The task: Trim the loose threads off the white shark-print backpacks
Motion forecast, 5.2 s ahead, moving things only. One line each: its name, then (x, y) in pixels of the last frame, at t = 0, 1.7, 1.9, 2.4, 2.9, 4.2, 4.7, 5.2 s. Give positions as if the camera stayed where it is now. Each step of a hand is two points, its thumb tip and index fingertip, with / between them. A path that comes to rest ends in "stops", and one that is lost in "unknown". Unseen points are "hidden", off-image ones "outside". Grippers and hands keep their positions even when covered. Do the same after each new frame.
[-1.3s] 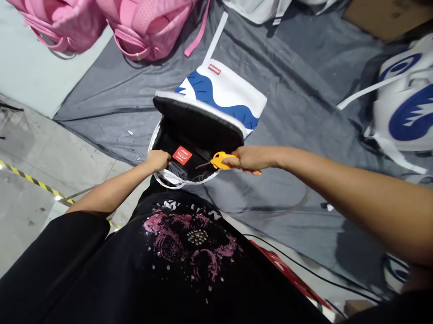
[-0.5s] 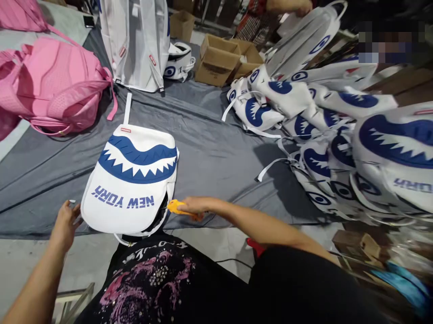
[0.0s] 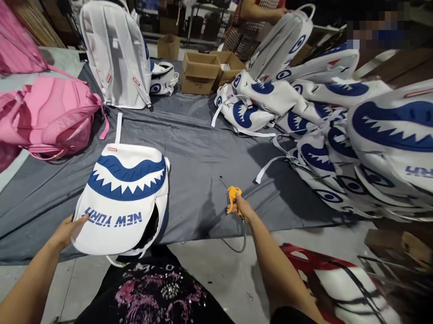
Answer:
orange air blow gun: (233, 196) (225, 153) (186, 158) (171, 145) (186, 142) (180, 190) (158, 158) (135, 125)
white shark-print backpack: (124, 198) (257, 161) stops
white shark-print backpack: (116, 56) (116, 56) (116, 56) (120, 49) (112, 57) (121, 196) (145, 218) (149, 213)
left hand: (94, 217)/(90, 216) (162, 156)/(163, 152) (120, 113)/(117, 112) (107, 48)/(90, 42) (99, 100)/(102, 108) (128, 245)/(132, 225) (122, 241)/(130, 237) (124, 237)/(124, 235)
right hand: (237, 194)/(230, 199) (220, 158)/(220, 164) (181, 158)/(184, 163) (170, 146)/(169, 154) (183, 141)/(183, 147) (179, 190)/(178, 194) unknown

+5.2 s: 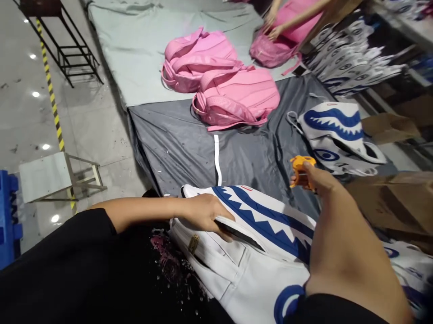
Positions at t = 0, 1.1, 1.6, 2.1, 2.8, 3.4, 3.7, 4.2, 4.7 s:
orange air blow gun: (302, 167) (233, 170) (323, 154) (250, 217) (243, 158) (240, 163) (265, 189) (256, 227) (251, 212)
white shark-print backpack: (247, 248) (241, 247) (237, 211) (213, 155) (191, 159) (194, 154) (212, 155) (215, 160) (215, 160)
left hand: (230, 242)/(226, 237) (226, 231)/(222, 225) (208, 178)/(209, 176) (167, 154)/(167, 149) (166, 150)/(169, 148) (181, 146)/(183, 151) (197, 156)/(199, 150) (204, 175)/(203, 180) (206, 187)/(212, 183)
right hand: (303, 164)/(291, 171) (237, 169)/(238, 179) (318, 162)/(306, 172) (253, 220)/(240, 226) (233, 163)/(233, 174) (238, 165)/(238, 175) (260, 190)/(263, 202) (258, 225)/(254, 239) (256, 212)/(257, 222)

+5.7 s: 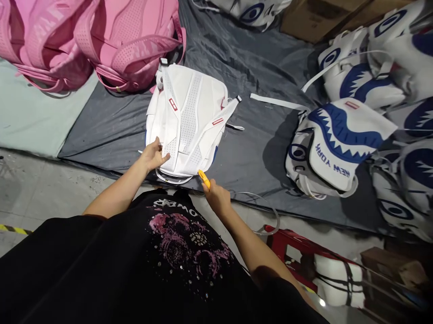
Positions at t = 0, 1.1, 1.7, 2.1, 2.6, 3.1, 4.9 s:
orange air blow gun: (204, 179) (213, 177) (194, 197) (197, 202) (201, 196) (208, 188) (249, 197)
white shark-print backpack: (187, 121) (189, 113) (189, 114) (188, 112) (191, 112) (193, 113) (241, 129)
left hand: (159, 137)/(166, 141) (155, 129)/(174, 136) (173, 167)/(170, 150) (175, 184)/(179, 167) (183, 181)/(184, 168) (182, 186)/(188, 173) (204, 148)/(214, 141)
right hand: (203, 184)/(209, 186) (212, 182)/(216, 185) (192, 203)/(196, 205) (195, 208)/(197, 210) (198, 201)/(200, 205) (207, 192)/(205, 198) (254, 205)/(245, 210)

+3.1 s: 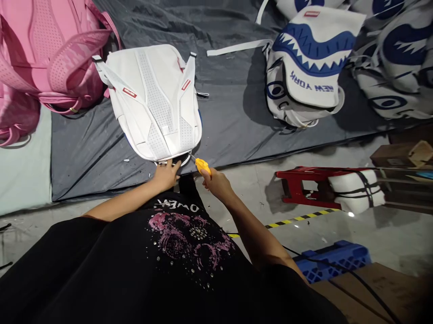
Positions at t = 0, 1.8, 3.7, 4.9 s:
orange air blow gun: (203, 167) (244, 158) hidden (223, 138)
white shark-print backpack: (154, 103) (202, 99) (181, 91) (196, 86)
left hand: (178, 177)/(179, 162) (181, 132)/(188, 120) (181, 69)/(178, 88) (209, 65)/(190, 85)
right hand: (203, 171)/(204, 178) (252, 163)/(246, 171) unknown

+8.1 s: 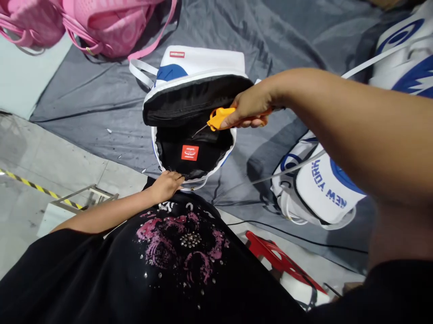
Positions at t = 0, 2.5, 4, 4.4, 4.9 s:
orange air blow gun: (222, 118) hidden hidden outside outside
white shark-print backpack: (196, 112) (348, 164) hidden hidden hidden
left hand: (182, 187)/(185, 181) (354, 164)/(327, 116) (193, 83)/(189, 66) (192, 84)/(189, 67) unknown

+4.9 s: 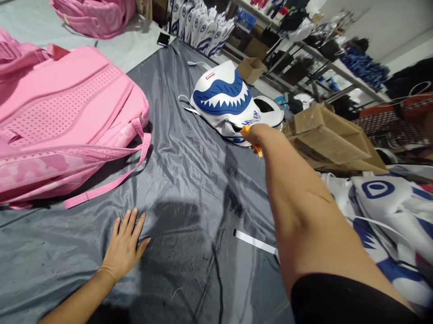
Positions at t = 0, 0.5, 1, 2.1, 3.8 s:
orange air blow gun: (248, 133) (240, 282) hidden hidden hidden
white shark-print backpack: (229, 101) (211, 182) outside outside outside
right hand: (238, 136)/(242, 136) (238, 305)/(225, 272) unknown

